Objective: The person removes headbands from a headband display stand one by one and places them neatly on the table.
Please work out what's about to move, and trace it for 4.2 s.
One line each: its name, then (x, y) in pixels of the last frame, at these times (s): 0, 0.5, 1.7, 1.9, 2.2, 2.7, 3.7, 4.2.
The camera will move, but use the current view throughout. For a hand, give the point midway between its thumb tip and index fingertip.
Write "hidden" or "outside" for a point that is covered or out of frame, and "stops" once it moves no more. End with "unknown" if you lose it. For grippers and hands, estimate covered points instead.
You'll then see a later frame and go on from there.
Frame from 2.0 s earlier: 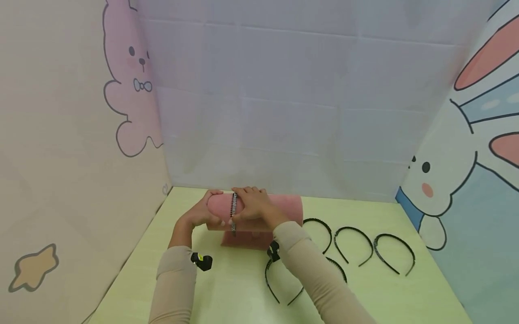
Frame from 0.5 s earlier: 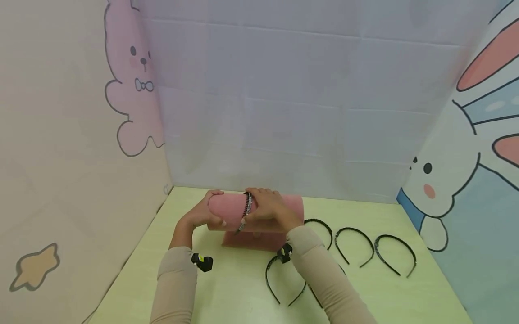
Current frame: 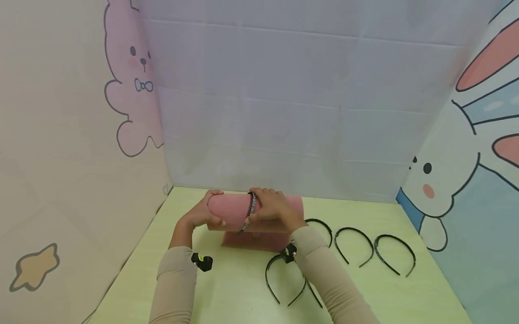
black and silver toothed headband: (251, 211) (254, 211) (264, 211) (265, 211) (266, 211) (270, 211) stops
right hand: (247, 204) (250, 204) (260, 204) (261, 204) (262, 204) (266, 204) (270, 203) (268, 206)

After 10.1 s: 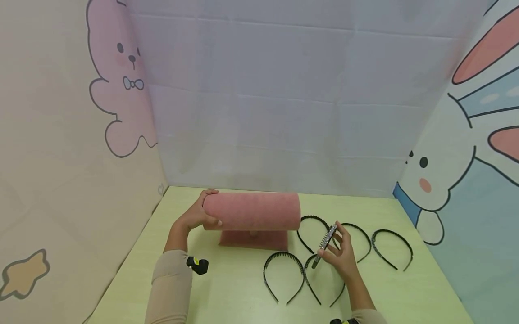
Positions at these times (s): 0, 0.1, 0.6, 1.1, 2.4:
black and silver toothed headband: (325, 244) (326, 246) (337, 259) (347, 268) (368, 286)
right hand: (327, 236) (328, 238) (339, 249) (345, 257) (365, 272)

